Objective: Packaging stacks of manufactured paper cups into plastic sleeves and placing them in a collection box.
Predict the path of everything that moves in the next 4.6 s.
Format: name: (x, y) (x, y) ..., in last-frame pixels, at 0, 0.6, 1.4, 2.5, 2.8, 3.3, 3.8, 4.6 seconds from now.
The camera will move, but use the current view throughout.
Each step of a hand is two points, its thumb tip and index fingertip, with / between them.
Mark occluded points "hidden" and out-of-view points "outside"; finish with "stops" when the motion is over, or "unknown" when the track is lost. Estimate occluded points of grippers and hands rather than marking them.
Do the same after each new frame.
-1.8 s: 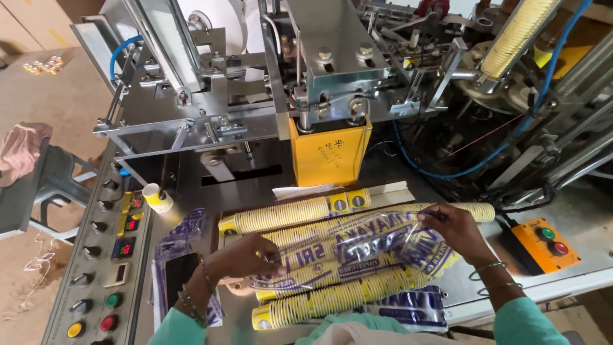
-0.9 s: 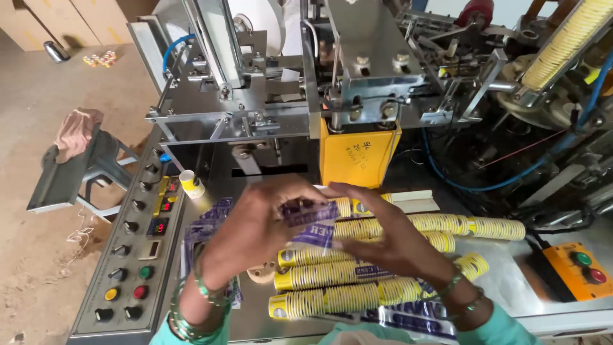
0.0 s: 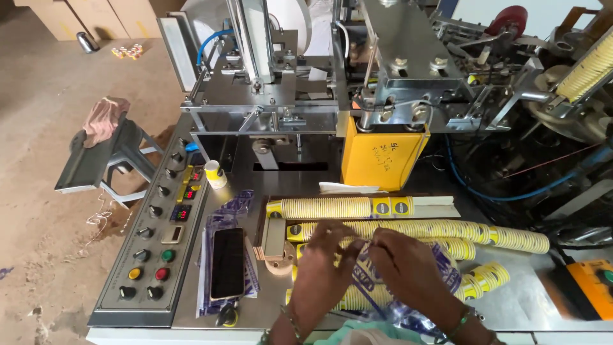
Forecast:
clear plastic sleeve with purple print: (375, 278) (335, 251) (277, 204) (304, 271) (305, 274) (306, 279) (309, 280) (312, 282)
stack of yellow paper cups: (319, 208) (319, 208) (326, 224) (340, 270) stops
left hand: (363, 253)/(352, 252) (288, 213)/(286, 218) (281, 187)/(281, 180) (292, 196)/(301, 194) (293, 198)/(302, 195) (293, 198)/(301, 195) (293, 197)/(303, 193) (295, 196)/(310, 191)
right hand: (374, 249)/(381, 256) (375, 216)/(377, 217) (376, 258)/(385, 256) outside/(402, 336) outside/(392, 335) outside/(384, 324) outside/(380, 316) (378, 332)/(370, 301)

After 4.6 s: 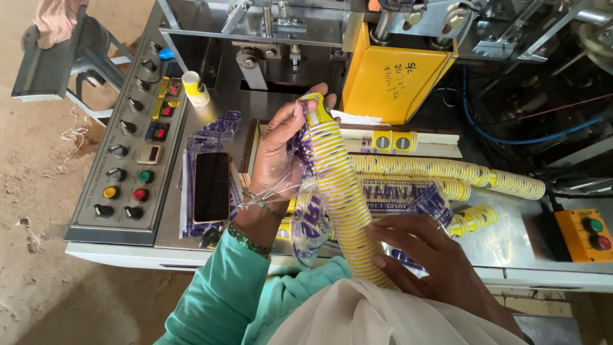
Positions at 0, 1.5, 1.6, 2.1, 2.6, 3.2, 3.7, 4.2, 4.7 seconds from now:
clear plastic sleeve with purple print: (309, 209) (314, 216) (315, 216) (322, 217) (330, 220) (341, 208) (317, 104) (346, 123) (360, 117)
stack of yellow paper cups: (345, 199) (354, 210) (355, 210) (362, 209) (369, 209) (384, 200) (368, 201) (368, 218) (372, 210)
left hand: (296, 109)/(314, 104) (311, 114)/(325, 113) (313, 115)/(327, 114) (324, 117)/(336, 119) (332, 123)/(346, 125) (360, 118)/(370, 115) (328, 61)/(334, 46) (379, 124)/(391, 103) (391, 187)/(396, 179)
right hand: (376, 263)/(372, 233) (366, 233)/(367, 193) (367, 233)/(369, 190) (370, 222)/(375, 169) (380, 212)/(381, 163) (365, 175)/(392, 117) (360, 172)/(355, 116) (365, 175)/(364, 132) (397, 169)/(378, 160)

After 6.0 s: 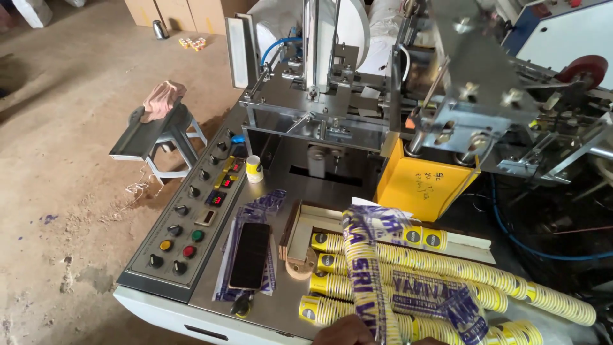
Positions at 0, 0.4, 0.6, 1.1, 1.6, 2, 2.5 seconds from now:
clear plastic sleeve with purple print: (366, 268) (346, 276) (326, 277) (331, 274) (432, 284) (504, 296) (413, 292)
stack of yellow paper cups: (370, 287) (358, 283) (336, 279) (336, 277) (432, 302) (520, 303) (410, 310)
left hand: (372, 337)/(360, 340) (399, 288)/(395, 286) (435, 289)/(432, 279) outside/(475, 299) (448, 283)/(440, 255) (409, 245)/(419, 243) (438, 270)/(435, 255)
right hand: (408, 325)/(398, 308) (407, 303)/(405, 279) (418, 279)/(409, 263) (399, 337)/(414, 316) (495, 313)/(492, 310) (437, 273)/(433, 269) (458, 260)/(452, 263)

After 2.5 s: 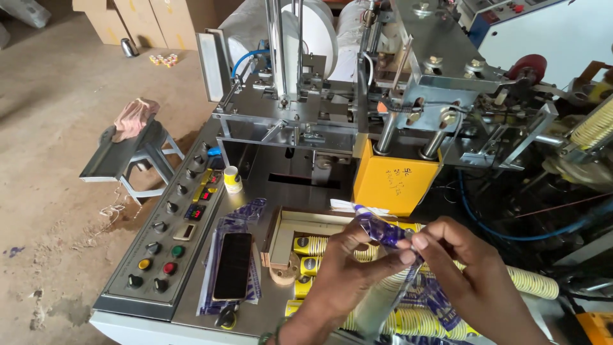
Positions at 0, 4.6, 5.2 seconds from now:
stack of yellow paper cups: hidden (582, 102) (383, 216)
left hand: (403, 254)/(401, 241) (314, 284)/(319, 281) (313, 278)/(316, 272)
right hand: (424, 244)/(419, 248) (558, 131)/(574, 110) (331, 214)/(362, 213)

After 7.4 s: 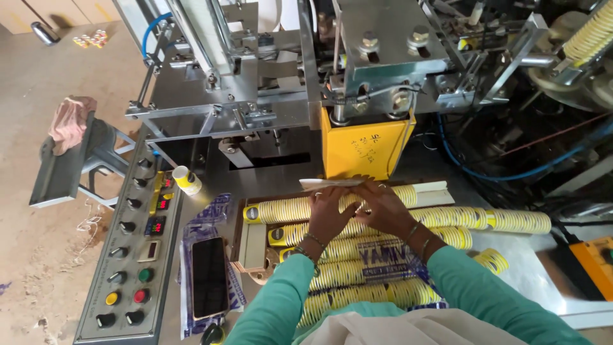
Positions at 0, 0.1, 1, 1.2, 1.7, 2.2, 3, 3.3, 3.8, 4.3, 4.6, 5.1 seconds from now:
clear plastic sleeve with purple print: (393, 261) (393, 261) (417, 274) (428, 300) (439, 336) (420, 314) (344, 344) (343, 332) (310, 274) (319, 271) (294, 255) (236, 238)
stack of yellow paper cups: (297, 209) (297, 208) (301, 209) (301, 209) (301, 209) (301, 209) (301, 209) (301, 209) (301, 209) (313, 223) (347, 238) (325, 253)
left hand: (357, 204)/(349, 192) (357, 205)/(350, 190) (408, 288)/(398, 259) (416, 308)/(409, 259) (337, 323)/(327, 308) (290, 270)/(290, 273) (345, 287)/(329, 290) (343, 277)/(330, 273) (292, 221)/(288, 232) (270, 228)/(267, 226) (307, 208)/(308, 196) (251, 162)/(250, 151)
right hand: (360, 213)/(353, 188) (357, 214)/(352, 188) (423, 267)/(418, 261) (437, 269)/(423, 259) (534, 302)/(519, 279) (528, 251)/(524, 243) (342, 280)/(343, 266) (358, 266)/(367, 272) (335, 255)/(346, 256) (336, 247)/(331, 207) (311, 209)/(312, 171) (288, 233)/(284, 185)

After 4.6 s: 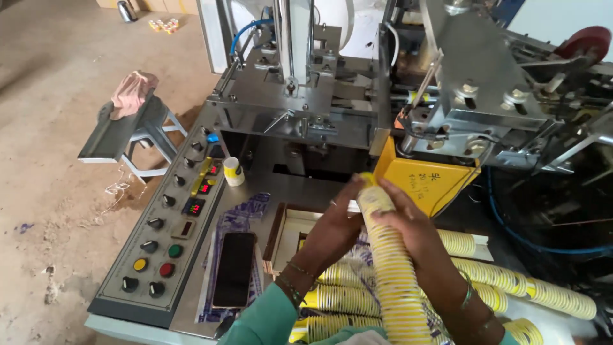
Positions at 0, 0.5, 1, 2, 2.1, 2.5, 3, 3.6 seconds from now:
clear plastic sleeve with purple print: (362, 264) (335, 226) (359, 259) (446, 266) (442, 268) (488, 263) (401, 269) (388, 308)
stack of yellow paper cups: (393, 264) (377, 271) (372, 287) (438, 295) (435, 283) (504, 266) (401, 284) (380, 313)
left hand: (364, 223)/(369, 213) (341, 167)/(344, 157) (384, 329)/(389, 315) (438, 304)/(435, 252) (432, 288)/(441, 245) (386, 243)/(395, 236) (404, 266)/(400, 248) (392, 263)/(400, 268)
right hand: (377, 225)/(379, 190) (359, 241)/(354, 196) (412, 335)/(395, 302) (488, 313)/(479, 296) (516, 279)/(505, 269) (399, 268)/(390, 265) (420, 253)/(416, 254) (418, 261)/(409, 240)

